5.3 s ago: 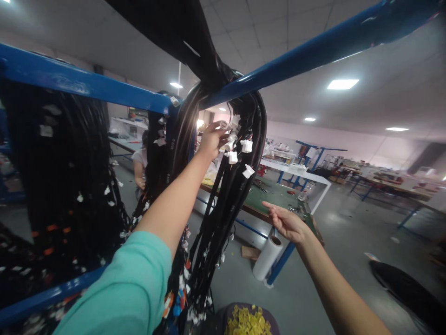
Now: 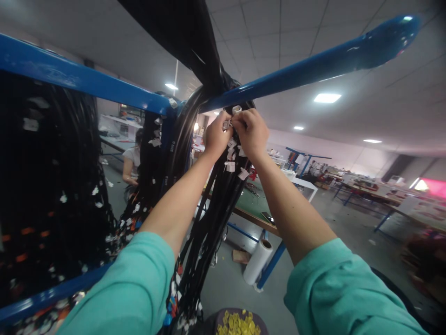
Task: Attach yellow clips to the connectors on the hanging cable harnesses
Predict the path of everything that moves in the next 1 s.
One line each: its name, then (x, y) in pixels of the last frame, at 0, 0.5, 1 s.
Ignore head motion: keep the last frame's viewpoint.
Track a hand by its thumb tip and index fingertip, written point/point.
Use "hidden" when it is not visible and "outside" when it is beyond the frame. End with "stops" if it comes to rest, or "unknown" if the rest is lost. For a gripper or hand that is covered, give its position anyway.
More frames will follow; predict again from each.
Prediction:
white plastic cable connector: (227, 124) (226, 127) (227, 134)
right hand: (239, 118)/(232, 118) (236, 119)/(232, 122) (233, 134)/(228, 139)

